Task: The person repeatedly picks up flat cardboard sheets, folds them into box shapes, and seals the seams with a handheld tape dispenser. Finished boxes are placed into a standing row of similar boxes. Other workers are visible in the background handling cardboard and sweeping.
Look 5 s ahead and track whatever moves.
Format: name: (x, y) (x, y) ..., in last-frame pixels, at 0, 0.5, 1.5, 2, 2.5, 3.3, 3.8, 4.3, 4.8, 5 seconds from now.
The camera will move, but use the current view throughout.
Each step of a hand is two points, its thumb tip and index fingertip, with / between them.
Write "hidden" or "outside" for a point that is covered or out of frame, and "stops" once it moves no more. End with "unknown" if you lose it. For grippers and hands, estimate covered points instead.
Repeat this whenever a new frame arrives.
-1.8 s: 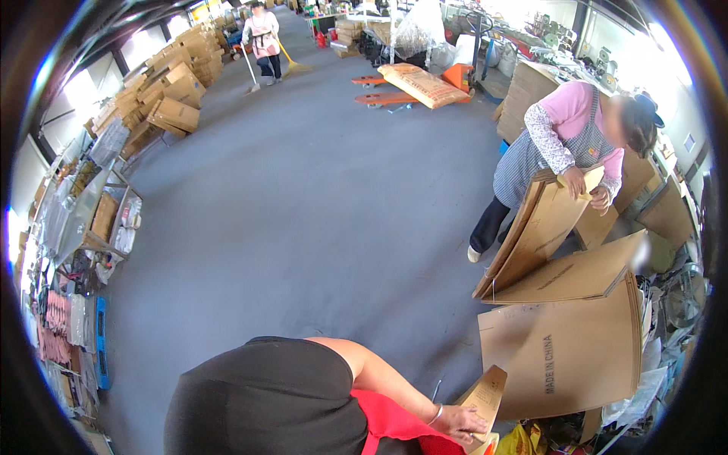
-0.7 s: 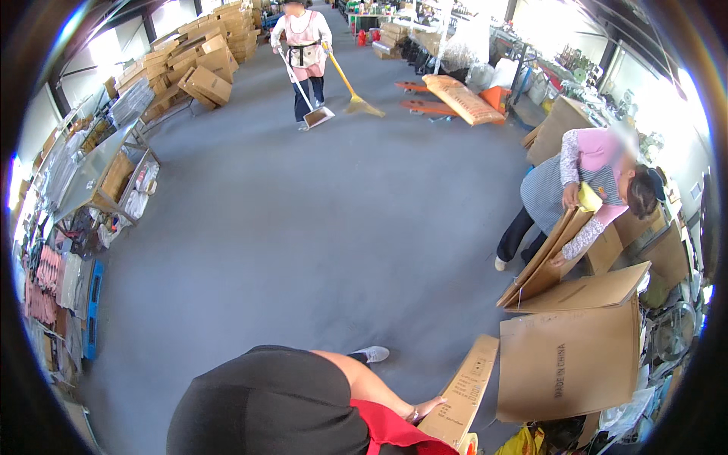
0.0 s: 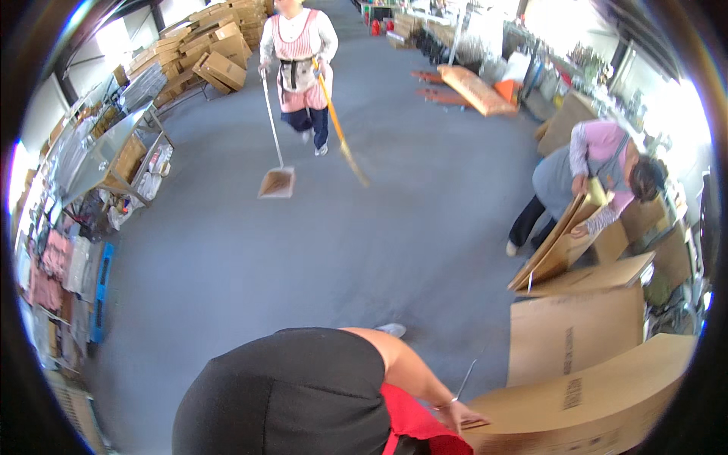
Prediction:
open-topped narrow cardboard box: (580, 404) (506, 372) (384, 442) outside outside outside stops
cardboard carton printed MADE IN CHINA: (574, 332) (574, 332) (574, 332) (574, 332) (574, 332) (574, 332) (574, 332) (590, 345) (593, 365) (575, 380)
blue and orange tape dispenser: (494, 426) (494, 437) outside outside outside outside (456, 448) (457, 440) outside outside
left hand: (466, 442)/(498, 423) (495, 401)/(500, 377) outside outside outside (547, 416)/(550, 411) (620, 348)/(628, 338) (621, 334)/(633, 328) (625, 362)/(629, 359) (610, 383)/(612, 382)
right hand: (506, 434)/(507, 423) (498, 447)/(500, 437) outside outside outside outside (463, 440)/(451, 453) (468, 433)/(448, 447) (512, 453)/outside outside

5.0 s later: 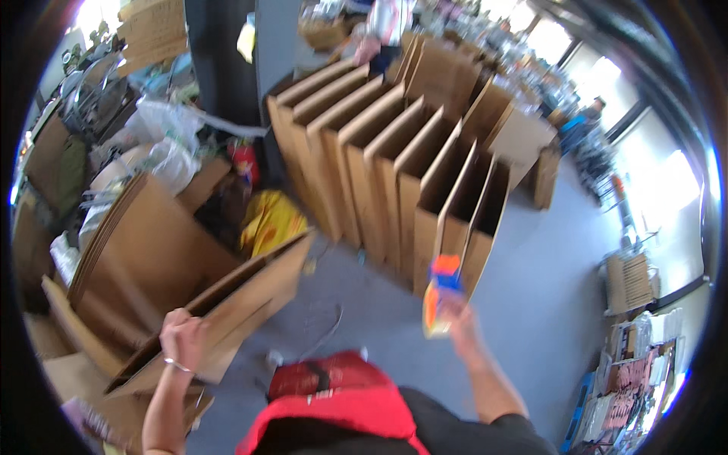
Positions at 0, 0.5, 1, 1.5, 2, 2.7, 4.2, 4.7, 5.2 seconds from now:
cardboard carton printed MADE IN CHINA: (222, 318) (332, 355) (325, 368) (344, 352) (384, 377) (416, 385) (404, 375) (383, 381) (393, 388)
blue and orange tape dispenser: (441, 296) (438, 339) (436, 327) (456, 343) (498, 344) (506, 354) (428, 331) (441, 340) (464, 331)
left hand: (201, 327)/(198, 329) (292, 375)/(290, 378) (181, 356)/(179, 352) (227, 340)/(218, 328) (238, 389)/(230, 366) (348, 444)/(336, 415) (390, 390)/(384, 367) (373, 421)/(375, 409) (376, 407)/(398, 381)
right hand: (440, 309)/(439, 296) (440, 373)/(430, 357) (438, 370)/(427, 350) (460, 370)/(450, 350) (486, 357)/(491, 357) (498, 360)/(494, 345) (440, 358)/(428, 348) (439, 368)/(434, 361) (464, 353)/(458, 342)

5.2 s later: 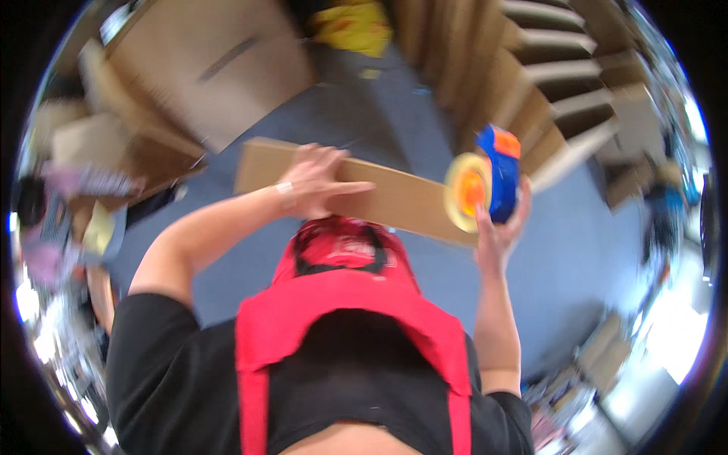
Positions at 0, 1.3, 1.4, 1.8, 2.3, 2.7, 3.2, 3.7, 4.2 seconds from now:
cardboard carton printed MADE IN CHINA: (358, 191) (360, 159) (367, 163) (367, 128) (367, 128) (367, 128) (352, 157) (358, 144) (343, 152)
blue and orange tape dispenser: (483, 182) (463, 195) (465, 191) (447, 207) (442, 194) (436, 188) (425, 188) (422, 178) (424, 179)
left hand: (327, 209)/(370, 187) (394, 182)/(410, 157) (419, 164)/(413, 157) (447, 137)/(442, 153) (438, 122)/(439, 132) (412, 79)/(412, 81) (408, 107)/(406, 117) (381, 166)/(404, 112) (385, 164)/(411, 121)
right hand: (466, 210)/(469, 192) (470, 202)/(464, 190) (469, 201)/(462, 193) (429, 233)/(473, 212) (423, 234)/(458, 197) (429, 224)/(443, 190) (413, 222)/(429, 190) (411, 210)/(427, 176) (409, 209)/(428, 177)

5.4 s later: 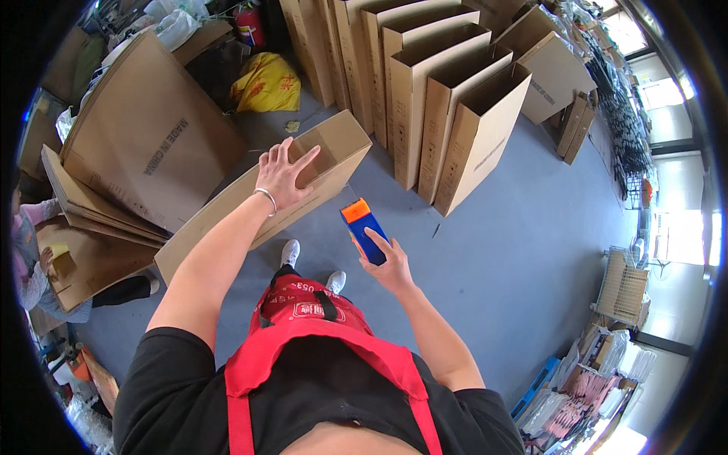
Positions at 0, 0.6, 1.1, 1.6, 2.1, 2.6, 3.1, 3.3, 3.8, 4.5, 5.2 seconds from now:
cardboard carton printed MADE IN CHINA: (267, 199) (261, 189) (265, 189) (275, 190) (272, 185) (272, 185) (280, 190) (280, 186) (273, 186) (273, 170) (261, 186)
blue and orange tape dispenser: (365, 231) (357, 200) (377, 238) (415, 156) (412, 112) (414, 119) (395, 125) (391, 127) (383, 141) (405, 201) (268, 255)
left hand: (307, 189)/(319, 149) (313, 190)/(322, 152) (336, 195)/(328, 157) (332, 194)/(326, 158) (363, 125)/(370, 128) (345, 136)/(359, 139) (342, 145)/(331, 156) (359, 147)/(338, 122) (367, 171)/(364, 159) (374, 161)/(384, 141) (253, 211)/(265, 216)
right hand: (362, 259)/(367, 226) (339, 191)/(345, 183) (366, 234)/(369, 226) (421, 172)/(412, 150) (432, 138)/(409, 94) (443, 130)/(417, 114) (424, 131)/(396, 123) (421, 133)/(393, 125) (403, 150)/(384, 150) (398, 217)/(403, 196) (274, 292)/(268, 256)

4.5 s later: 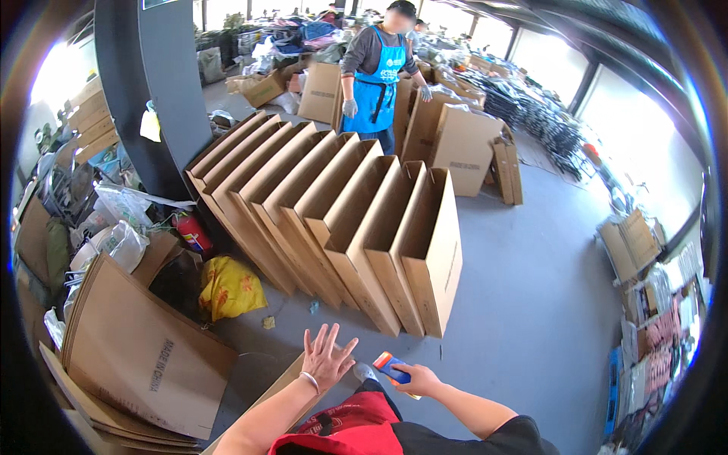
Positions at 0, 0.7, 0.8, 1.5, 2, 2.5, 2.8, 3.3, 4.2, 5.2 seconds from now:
cardboard carton printed MADE IN CHINA: (273, 398) (270, 414) (270, 414) (270, 414) (279, 415) (276, 422) (271, 429) (259, 422) (277, 420) outside
blue and orange tape dispenser: (396, 371) outside outside outside outside outside outside (294, 450) outside outside
left hand: (352, 361)/(353, 341) (274, 439)/(286, 438) (266, 441)/(280, 441) (241, 395)/(244, 396) (248, 414)/(253, 405) outside/(253, 411) (264, 445)/(250, 410) (266, 445)/(248, 408) (269, 409)/(267, 395) outside
right hand: (396, 387)/(392, 367) outside outside outside outside outside outside (284, 454)/(283, 442) outside outside

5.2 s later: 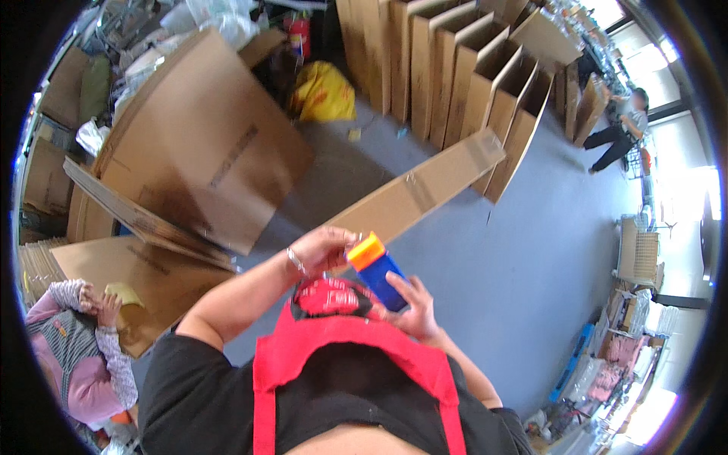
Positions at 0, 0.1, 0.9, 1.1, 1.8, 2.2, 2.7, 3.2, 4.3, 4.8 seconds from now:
cardboard carton printed MADE IN CHINA: (409, 199) (409, 199) (404, 193) (399, 179) (400, 183) (408, 188) (405, 188) (395, 182) stops
blue and orange tape dispenser: (380, 273) (378, 273) (380, 268) (373, 260) (384, 277) (379, 272) (428, 257) (381, 211) (363, 211) (357, 216)
left hand: (350, 236)/(353, 244) (347, 233)/(351, 242) (340, 198)/(328, 181) (339, 218)/(337, 198) (334, 249)/(333, 196) (341, 260)/(342, 206) (367, 254)/(345, 210) (337, 238)/(338, 222) (309, 242)/(315, 238) (312, 243)/(311, 245)
right hand: (377, 306)/(387, 273) (376, 307)/(385, 274) (378, 296)/(382, 270) (372, 288)/(375, 261) (382, 304)/(385, 275) (369, 281)/(369, 262) (420, 268)/(407, 243) (409, 224)/(380, 203) (402, 213)/(365, 208) (390, 216)/(352, 213)

